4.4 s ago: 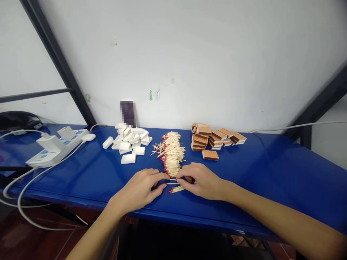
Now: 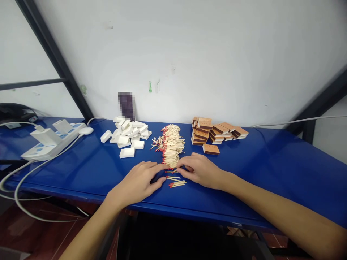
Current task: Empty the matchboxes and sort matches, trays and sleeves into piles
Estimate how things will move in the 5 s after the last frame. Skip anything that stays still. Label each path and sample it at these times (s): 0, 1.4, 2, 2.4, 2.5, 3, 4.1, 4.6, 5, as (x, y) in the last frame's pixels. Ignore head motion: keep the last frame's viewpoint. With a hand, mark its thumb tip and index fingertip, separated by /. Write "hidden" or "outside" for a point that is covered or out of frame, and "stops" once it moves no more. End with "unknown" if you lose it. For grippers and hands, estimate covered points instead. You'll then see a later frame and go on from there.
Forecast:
white matchbox tray: (127, 152) (127, 152) (127, 152) (127, 152) (127, 152) (127, 152) (128, 153) (132, 164) (184, 191)
small bunch of red-tipped matches: (177, 184) (177, 184) (177, 184) (177, 184) (177, 184) (177, 184) (178, 179) (178, 177) (179, 174)
left hand: (165, 178)/(170, 169) (164, 177)/(169, 177) (165, 176)/(169, 178) (164, 177)/(169, 178) (164, 177)/(169, 178) (165, 177)/(170, 179) (131, 156)/(132, 152) (138, 168)/(137, 168) (182, 203)/(188, 208)
right hand: (177, 170)/(177, 172) (181, 173)/(181, 176) (180, 172)/(180, 174) (187, 173)/(185, 174) (186, 173)/(186, 176) (178, 176)/(178, 178) (180, 182)/(178, 181) (182, 181)/(177, 177) (179, 178)/(177, 176)

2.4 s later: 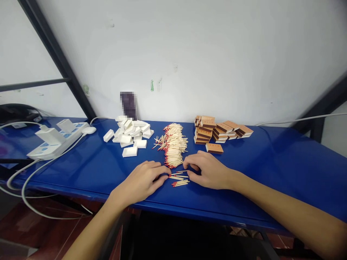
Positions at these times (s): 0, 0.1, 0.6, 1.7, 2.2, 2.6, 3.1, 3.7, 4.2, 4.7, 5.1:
white matchbox tray: (130, 152) (130, 152) (130, 152) (131, 152) (134, 163) (187, 190) (181, 193) stops
small bunch of red-tipped matches: (181, 183) (181, 183) (181, 183) (180, 178) (181, 176) stops
left hand: (167, 176)/(171, 177) (167, 176)/(171, 178) (168, 176)/(172, 178) (134, 155)/(134, 151) (140, 167)/(140, 168) (185, 203)/(191, 208) (167, 202)/(172, 184) (169, 197)/(174, 179) (169, 197)/(172, 177) (169, 195)/(170, 176) (169, 194)/(172, 173)
right hand: (189, 172)/(188, 173) (189, 172)/(189, 175) (181, 175)/(181, 177) (183, 182)/(181, 180) (185, 180)/(180, 176) (182, 177)/(180, 175) (196, 173)/(184, 173) (190, 173)/(182, 173) (190, 170)/(182, 171) stops

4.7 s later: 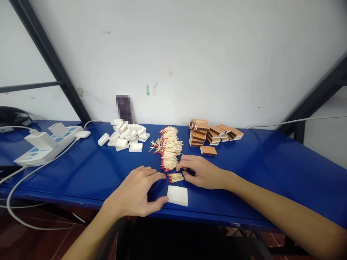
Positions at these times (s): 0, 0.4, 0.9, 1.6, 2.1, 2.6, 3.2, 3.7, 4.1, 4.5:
small bunch of red-tipped matches: (176, 178) (176, 178) (175, 177) (176, 177) (176, 178) (176, 178) (176, 178) (176, 174) (174, 191) (175, 192)
left hand: (165, 199)/(166, 180) (166, 197)/(168, 176) (165, 199)/(166, 184) (165, 199)/(167, 183) (168, 203)/(172, 189) (168, 203)/(172, 189) (168, 202)/(169, 189) (168, 201)/(167, 188) stops
right hand: (185, 173)/(177, 174) (183, 172)/(177, 173) (176, 181)/(174, 175) (177, 179)/(178, 180) (179, 178)/(179, 179) (179, 179)/(179, 181) (180, 177)/(179, 181) (180, 176)/(180, 179) (178, 192)/(176, 194) (180, 193)/(178, 196)

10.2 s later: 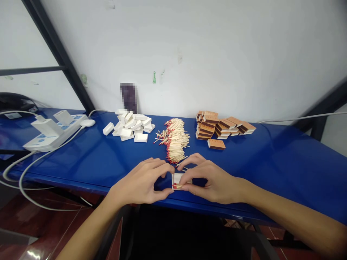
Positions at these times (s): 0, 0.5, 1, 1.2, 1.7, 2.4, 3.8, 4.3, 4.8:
white matchbox tray: (181, 182) (181, 182) (181, 181) (181, 182) (181, 182) (180, 186) (182, 179) (180, 174) (178, 175)
small bunch of red-tipped matches: (179, 186) (180, 185) (180, 185) (180, 185) (181, 186) (180, 184) (181, 180) (180, 177) (178, 177)
left hand: (171, 189)/(172, 178) (171, 189)/(171, 179) (171, 189)/(172, 179) (172, 190)/(172, 179) (171, 190)/(170, 179) (166, 195)/(168, 182) (167, 187)/(169, 177) (170, 182)/(170, 171) (171, 184)/(168, 173)
right hand: (183, 188)/(180, 190) (185, 182)/(182, 184) (186, 183)/(183, 186) (186, 185)/(182, 188) (188, 164)/(187, 167) (187, 171)/(187, 174) (190, 167)/(191, 170) (191, 163)/(192, 166) (185, 174)/(185, 178)

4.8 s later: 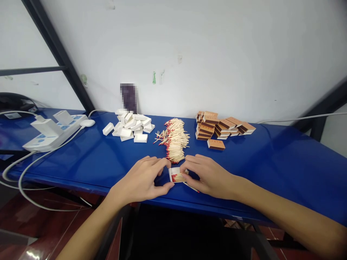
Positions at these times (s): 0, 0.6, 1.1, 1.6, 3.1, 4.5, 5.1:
white matchbox tray: (178, 175) (176, 174) (175, 175) (176, 175) (177, 179) (179, 183) (180, 185)
small bunch of red-tipped matches: (178, 177) (176, 177) (175, 178) (176, 177) (177, 182) (179, 186) (180, 187)
single red-tipped match: (192, 188) (188, 185) (195, 176) hidden hidden hidden hidden
left hand: (171, 184)/(168, 173) (172, 187)/(175, 171) (169, 184)/(175, 176) (168, 184)/(183, 175) (171, 188)/(173, 184) (173, 192)/(174, 187) (174, 195)/(176, 187)
right hand: (185, 174)/(185, 178) (195, 190)/(198, 191) (201, 173)/(199, 177) (193, 174)/(197, 176) (182, 186)/(180, 187) (187, 160)/(185, 158) (187, 163)/(184, 163)

